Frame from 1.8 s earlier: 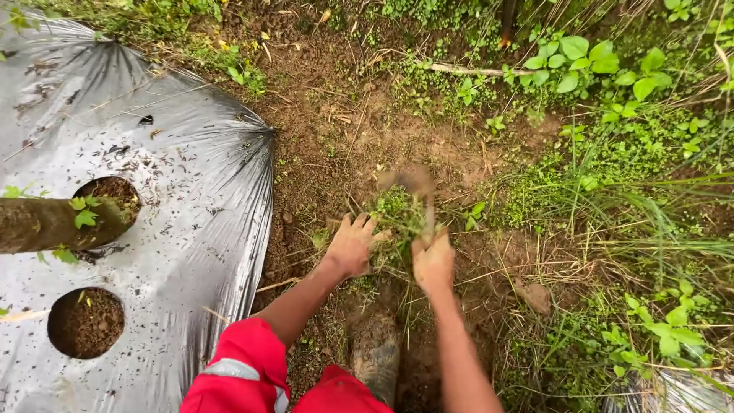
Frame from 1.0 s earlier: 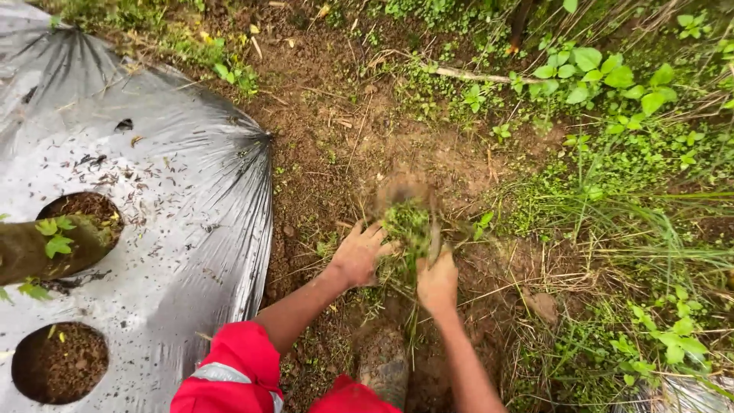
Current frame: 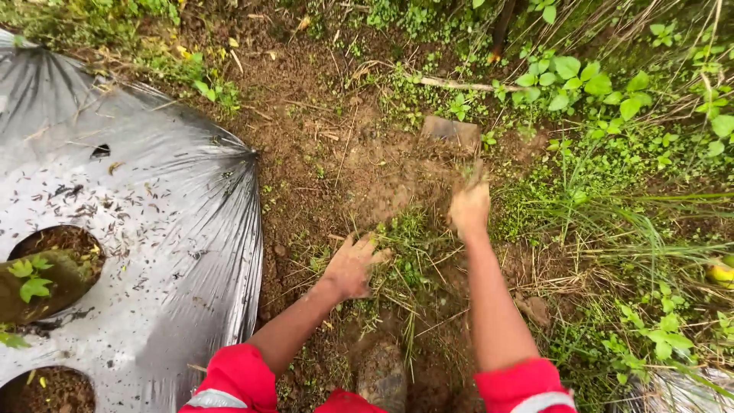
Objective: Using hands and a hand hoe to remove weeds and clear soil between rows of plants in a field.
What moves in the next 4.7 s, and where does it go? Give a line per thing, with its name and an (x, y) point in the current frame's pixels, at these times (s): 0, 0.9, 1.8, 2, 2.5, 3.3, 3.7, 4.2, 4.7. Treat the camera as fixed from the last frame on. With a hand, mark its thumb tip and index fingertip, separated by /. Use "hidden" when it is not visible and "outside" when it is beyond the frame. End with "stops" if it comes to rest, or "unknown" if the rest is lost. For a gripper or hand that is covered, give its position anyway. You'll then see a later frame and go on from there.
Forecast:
hand hoe: (470, 155) (482, 178) (455, 219) (428, 269) (483, 222) (512, 230) (508, 221) (504, 198) (427, 294)
bunch of pulled weeds: (405, 252) (414, 262) (423, 262) (415, 274) (419, 272) (431, 270) (424, 271) (416, 267) (412, 277)
left hand: (373, 298)/(393, 251) (375, 300)/(403, 259) (383, 302)/(415, 258) (379, 302)/(413, 265) (376, 303)/(402, 259) (381, 284)/(404, 271) (382, 283)/(415, 268) (382, 274)/(404, 264) (375, 282)/(400, 270)
right hand: (460, 193)/(480, 173) (465, 217)/(477, 211) (455, 244)/(439, 262) (414, 296)/(406, 315) (471, 256)/(452, 268) (486, 254)/(464, 265) (493, 244)/(479, 250) (510, 218)/(479, 227) (419, 311)/(400, 320)

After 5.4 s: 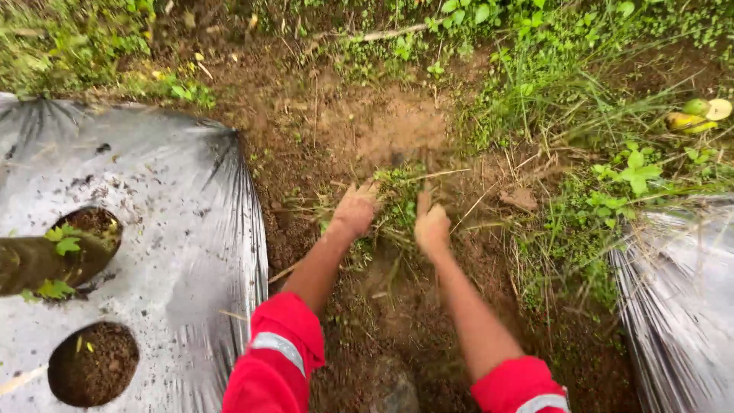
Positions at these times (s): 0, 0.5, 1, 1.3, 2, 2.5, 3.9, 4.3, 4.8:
hand hoe: (424, 178) (434, 182) (454, 166) (434, 214) (390, 190) (365, 165) (410, 230) (436, 278) (373, 186)
bunch of pulled weeds: (397, 201) (403, 232) (410, 227) (407, 229) (404, 247) (420, 268) (417, 273) (415, 310) (422, 312)
left hand: (366, 226)/(378, 199) (401, 294)/(388, 242) (377, 251)/(397, 230) (379, 252)/(398, 230) (380, 274)/(395, 243) (402, 304)/(409, 272) (399, 301)/(411, 269) (399, 328)/(418, 316) (404, 347)/(421, 312)
right hand: (415, 195)/(418, 217) (444, 199)/(431, 227) (452, 186)/(443, 205) (430, 248)/(427, 259) (393, 209)/(410, 225) (383, 172)/(393, 201) (409, 242)/(433, 256) (433, 297)/(449, 321) (377, 206)/(391, 224)

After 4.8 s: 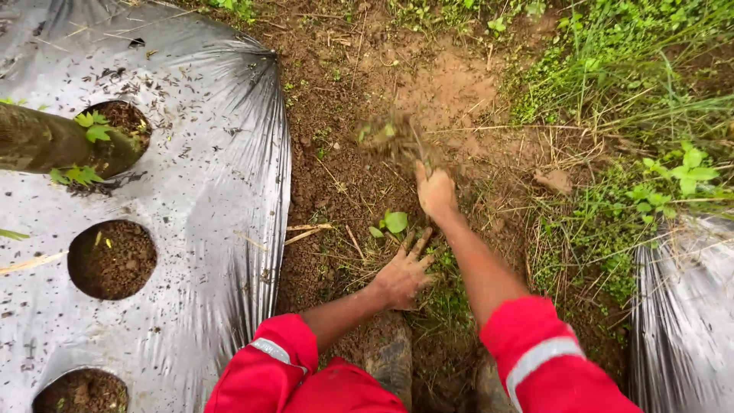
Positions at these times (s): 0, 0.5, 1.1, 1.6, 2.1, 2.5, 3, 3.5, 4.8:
hand hoe: (411, 145) (465, 257) (510, 218) (487, 309) (494, 305) (498, 297) (460, 371) (451, 367) (515, 332)
bunch of pulled weeds: (439, 279) (440, 277) (454, 296) (455, 296) (468, 300) (460, 303) (431, 370) (428, 371) (443, 399)
left hand: (415, 309)/(438, 278) (410, 299)/(444, 285) (412, 310)/(449, 289) (417, 291)/(465, 296) (437, 307)/(464, 286) (430, 306)/(461, 289) (408, 392)/(431, 371) outside/(433, 396) outside/(431, 392)
right hand: (412, 166)/(420, 188) (465, 281)/(461, 302) (505, 246)/(495, 263) (473, 314)/(459, 336) (486, 313)/(480, 333) (486, 300)/(484, 322) (448, 386)/(443, 402) (443, 394)/(438, 399) (505, 354)/(491, 369)

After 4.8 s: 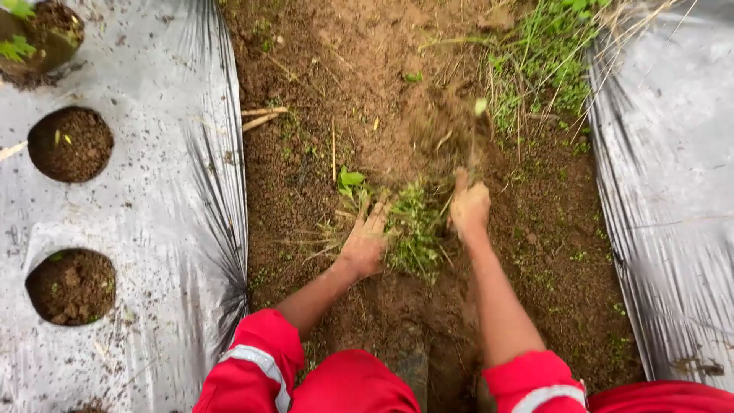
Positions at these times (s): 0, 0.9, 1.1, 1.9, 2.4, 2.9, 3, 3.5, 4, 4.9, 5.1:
hand hoe: (468, 149) (442, 146) (432, 186) (461, 94) (440, 196) (370, 125) (353, 115) (437, 238) (428, 242) outside outside
bunch of pulled weeds: (411, 227) (405, 226) (408, 229) (411, 225) (406, 220) (403, 229) (399, 223) (406, 235) (406, 235) outside outside
left hand: (391, 269)/(400, 225) (384, 262)/(395, 225) (387, 268)/(406, 225) (380, 257)/(398, 232) (383, 257)/(398, 225) (382, 261)/(396, 228) (385, 260)/(387, 229) (381, 256)/(407, 243) (364, 240)/(399, 247) outside outside
right hand: (463, 174)/(454, 195) (440, 161)/(435, 193) (431, 203)/(429, 226) (457, 120)/(449, 145) (437, 221)/(432, 243) (374, 145)/(396, 173) (364, 127)/(377, 157) (432, 252)/(428, 275) (424, 250)/(416, 264) outside outside

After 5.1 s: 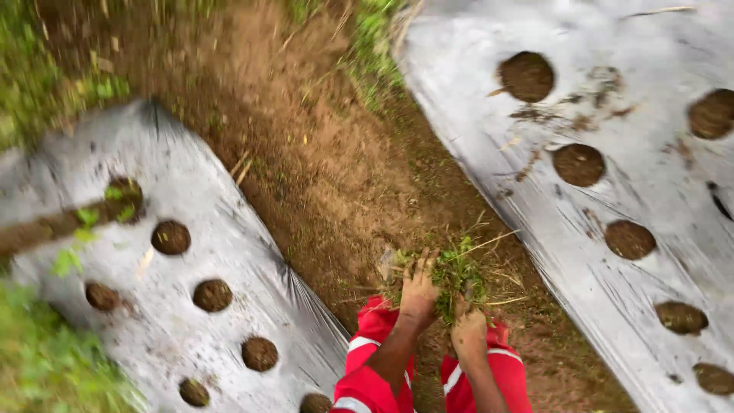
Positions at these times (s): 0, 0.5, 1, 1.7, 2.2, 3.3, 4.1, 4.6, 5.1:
hand hoe: (467, 294) (551, 335) outside outside outside outside hidden hidden outside
bunch of pulled weeds: (448, 275) (541, 294) outside outside outside outside outside outside outside
left hand: (432, 305)/(431, 304) (493, 328)/(500, 317) outside outside outside outside outside outside outside
right hand: (459, 293)/(455, 319) (546, 334)/(524, 346) outside outside outside outside outside outside outside

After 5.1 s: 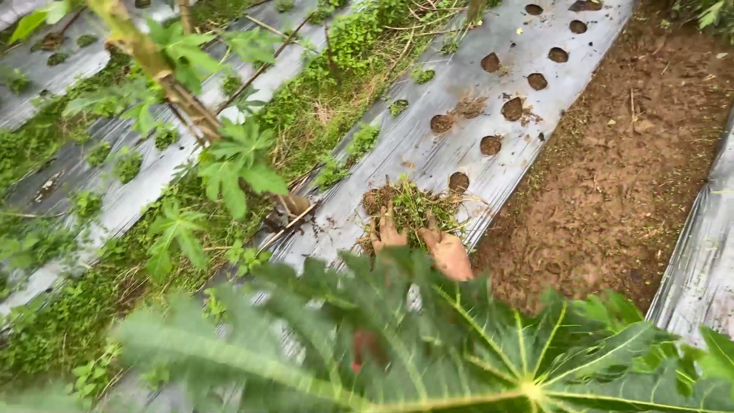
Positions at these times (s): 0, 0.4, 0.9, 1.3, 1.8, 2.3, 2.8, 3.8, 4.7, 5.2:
hand hoe: (432, 225) (519, 176) (599, 131) (715, 95) outside outside outside outside outside outside
bunch of pulled weeds: (411, 211) (474, 166) (595, 104) (702, 75) outside outside outside outside outside outside
left hand: (396, 258)/(408, 231) (497, 192)/(487, 162) (579, 127)/(595, 102) (656, 111)/(677, 93) (723, 41)/outside (733, 11)/outside outside outside outside outside
right hand: (423, 229)/(432, 257) (508, 163)/(506, 188) (597, 125)/(585, 145) (707, 86)/(690, 113) outside outside outside outside outside outside

